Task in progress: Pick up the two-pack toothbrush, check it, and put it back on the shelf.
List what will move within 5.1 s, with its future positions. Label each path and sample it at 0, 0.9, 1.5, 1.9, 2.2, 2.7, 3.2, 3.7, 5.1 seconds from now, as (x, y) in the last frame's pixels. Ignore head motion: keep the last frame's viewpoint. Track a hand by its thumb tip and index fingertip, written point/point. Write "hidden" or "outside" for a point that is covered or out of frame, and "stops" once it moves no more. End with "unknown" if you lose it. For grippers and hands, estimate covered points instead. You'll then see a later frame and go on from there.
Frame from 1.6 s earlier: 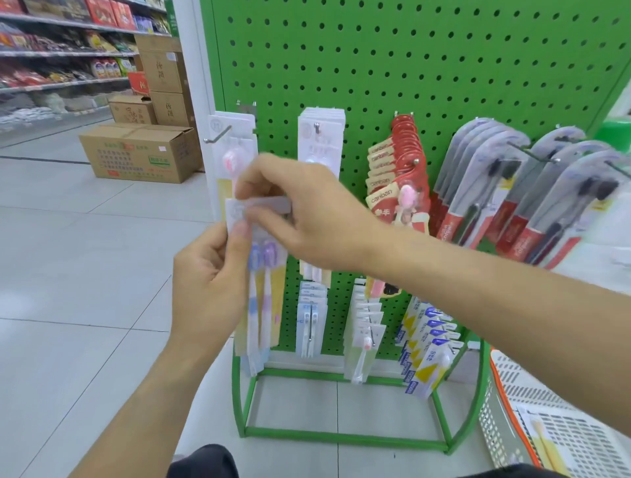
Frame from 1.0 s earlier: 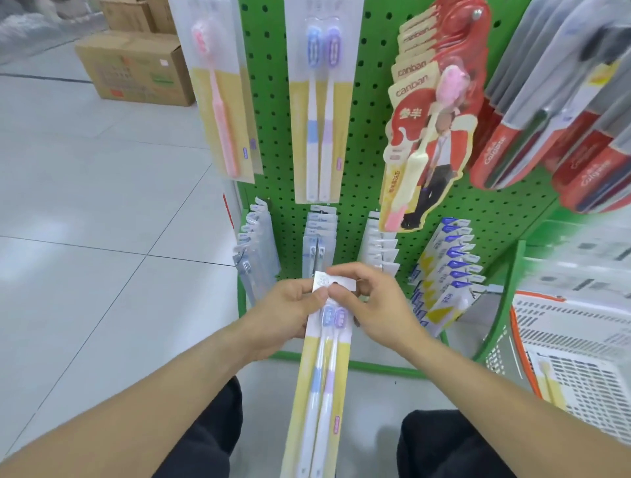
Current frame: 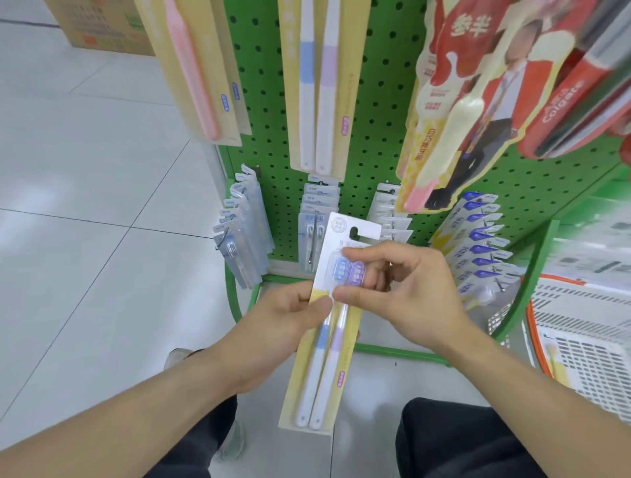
blue and purple toothbrush two-pack: (328, 330) (318, 335) (296, 307) (324, 308) (294, 281) (293, 271) (308, 269) (285, 289) (310, 336)
left hand: (330, 299)/(350, 297) (329, 287)/(324, 272) (287, 274)/(289, 259) (314, 296)/(312, 280) (284, 269)/(280, 261) (297, 295)/(291, 281) (317, 350)/(309, 310) (320, 326)/(311, 319) (307, 296)/(322, 311)
right hand: (335, 294)/(341, 259) (334, 264)/(341, 249) (297, 319)/(302, 297) (323, 282)/(321, 288) (312, 314)/(317, 324) (314, 353)/(310, 325) (327, 349)/(309, 321) (312, 372)/(319, 340) (315, 365)/(309, 302)

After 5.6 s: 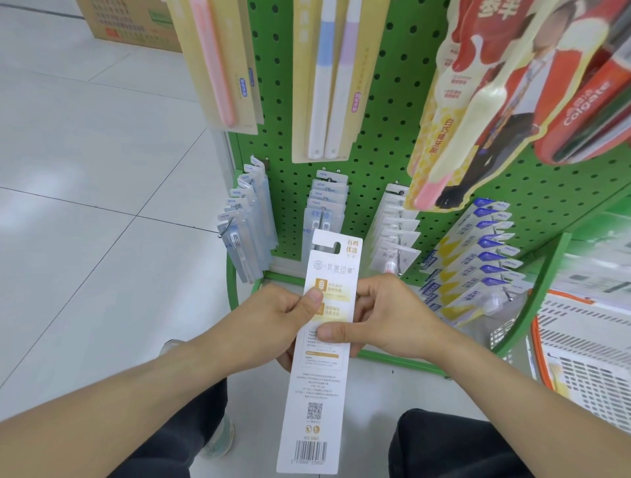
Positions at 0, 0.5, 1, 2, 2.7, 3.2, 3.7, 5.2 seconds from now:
blue and purple toothbrush two-pack: (322, 350) (323, 347) (315, 366) (304, 327) (334, 286) (294, 196) outside outside
left hand: (322, 294)/(325, 338) (320, 304)/(330, 292) (314, 315)/(329, 307) (322, 283)/(321, 253) (296, 305)/(350, 284) (304, 105)/(263, 17) outside outside
right hand: (320, 333)/(320, 314) (321, 319)/(322, 320) (323, 328)/(330, 281) (343, 269)/(342, 278) (345, 279)/(360, 286) (296, 60)/outside unknown

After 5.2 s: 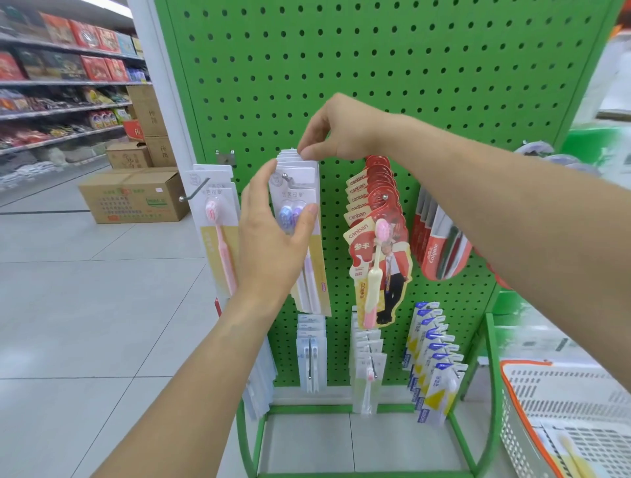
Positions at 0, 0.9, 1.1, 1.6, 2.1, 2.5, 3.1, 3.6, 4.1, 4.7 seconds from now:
blue and purple toothbrush two-pack: hidden hidden hidden (276, 161) (260, 230) (223, 338) outside outside (324, 468) (324, 447)
left hand: (313, 203)/(273, 161) (315, 206)/(273, 162) (317, 205)/(270, 160) (318, 205)/(262, 164) (241, 198)/(217, 178) (189, 291)/(198, 294) (302, 413)/(310, 409) (310, 410)/(322, 418) (321, 412)/(340, 424) (304, 412)/(310, 408)
right hand: (303, 155)/(302, 156) (291, 163)/(301, 165) (288, 159)/(303, 164) (285, 153)/(298, 158) (245, 154)/(247, 158) (220, 248)/(217, 245) (318, 412)/(320, 421) (330, 421)/(318, 418) (334, 416)/(337, 390) (323, 428)/(326, 438)

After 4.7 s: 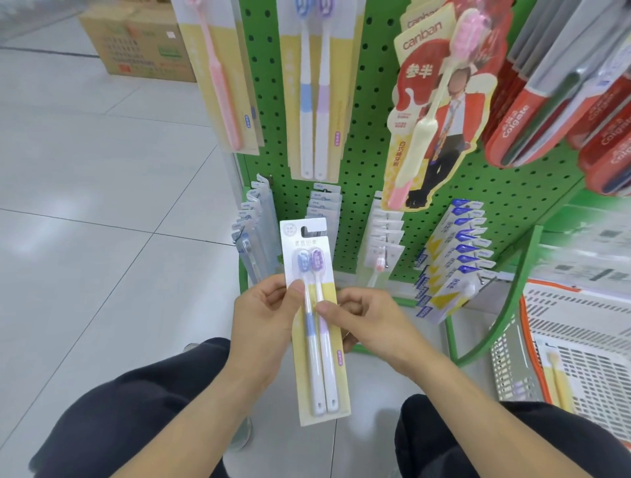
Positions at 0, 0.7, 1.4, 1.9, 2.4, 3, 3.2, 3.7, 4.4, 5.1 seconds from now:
blue and purple toothbrush two-pack: (315, 321) (329, 300) (324, 276) (320, 280) (314, 269) (302, 297) (306, 301) (327, 322) (329, 367) (310, 366)
left hand: (300, 286)/(308, 284) (319, 302)/(317, 295) (325, 330)/(317, 295) (324, 332)/(303, 289) (316, 305)/(322, 287) (305, 325)/(314, 307) (304, 307)/(314, 324) (324, 349)/(327, 320) (321, 341)/(322, 338) (336, 323)/(323, 288)
right hand: (318, 304)/(319, 314) (332, 299)/(327, 296) (323, 325)/(327, 292) (328, 351)/(326, 302) (302, 351)/(307, 304) (310, 353)/(322, 267) (306, 359)/(324, 268) (322, 317)/(354, 245) (319, 305)/(342, 306) (336, 281)/(342, 322)

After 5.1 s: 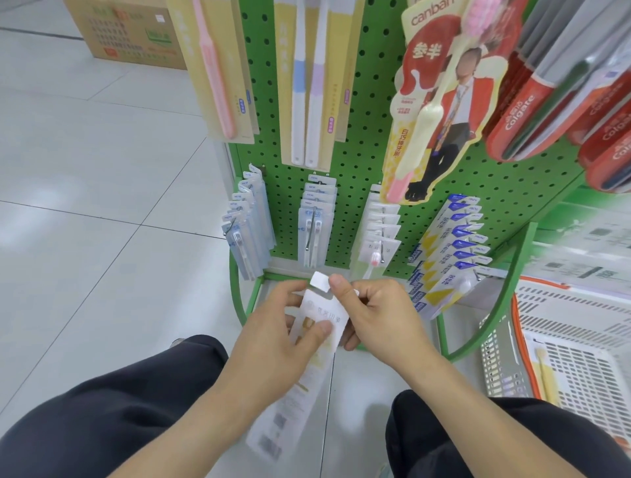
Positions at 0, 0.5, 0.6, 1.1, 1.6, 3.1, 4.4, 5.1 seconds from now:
blue and purple toothbrush two-pack: (304, 365) (318, 298) (311, 299) (306, 287) (281, 91) (309, 62) stops
orange and gray toothbrush two-pack: hidden hidden hidden hidden hidden hidden (173, 57) (297, 349)
left hand: (331, 319)/(318, 283) (303, 309)/(328, 277) (310, 302)/(328, 283) (305, 254)/(304, 240) outside outside outside (310, 268)/(311, 265)
right hand: (332, 276)/(337, 319) (353, 261)/(332, 280) (337, 268)/(334, 267) (318, 253)/(349, 202) outside outside outside (319, 271)/(306, 246)

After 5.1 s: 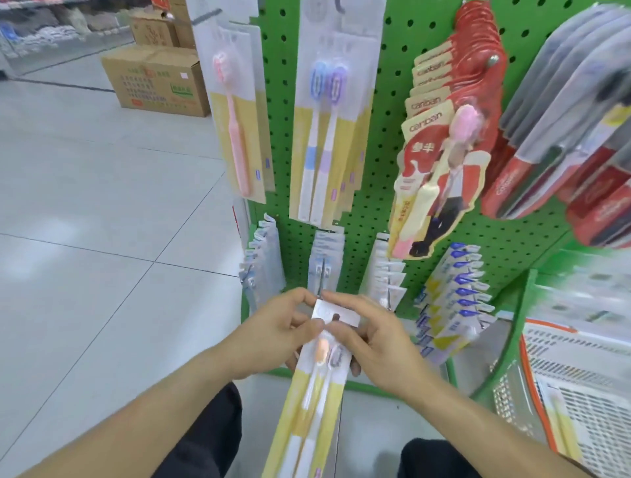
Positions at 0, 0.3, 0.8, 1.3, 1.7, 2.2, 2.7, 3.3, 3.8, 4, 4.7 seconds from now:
orange and gray toothbrush two-pack: (312, 399) (337, 394) (349, 394) (328, 375) (333, 366) (332, 350) (337, 335) (331, 316) (333, 312) (334, 304) (311, 309)
left hand: (324, 319)/(324, 315) (320, 306)/(320, 302) (331, 318)/(343, 322) (330, 315)/(334, 311) (332, 330)/(329, 334) (328, 328)/(328, 315) (330, 336)/(333, 324) (334, 354)/(331, 333) (336, 380)/(330, 338) (335, 370)/(329, 338) (327, 358)/(327, 340)
right hand: (331, 321)/(319, 297) (333, 330)/(320, 306) (340, 320)/(334, 318) (334, 341)/(332, 304) (341, 328)/(361, 268) (331, 341)/(336, 335) (338, 338)/(333, 322) (336, 347)/(327, 327) (339, 376)/(326, 327) (339, 371)/(328, 323) (325, 386)/(325, 343)

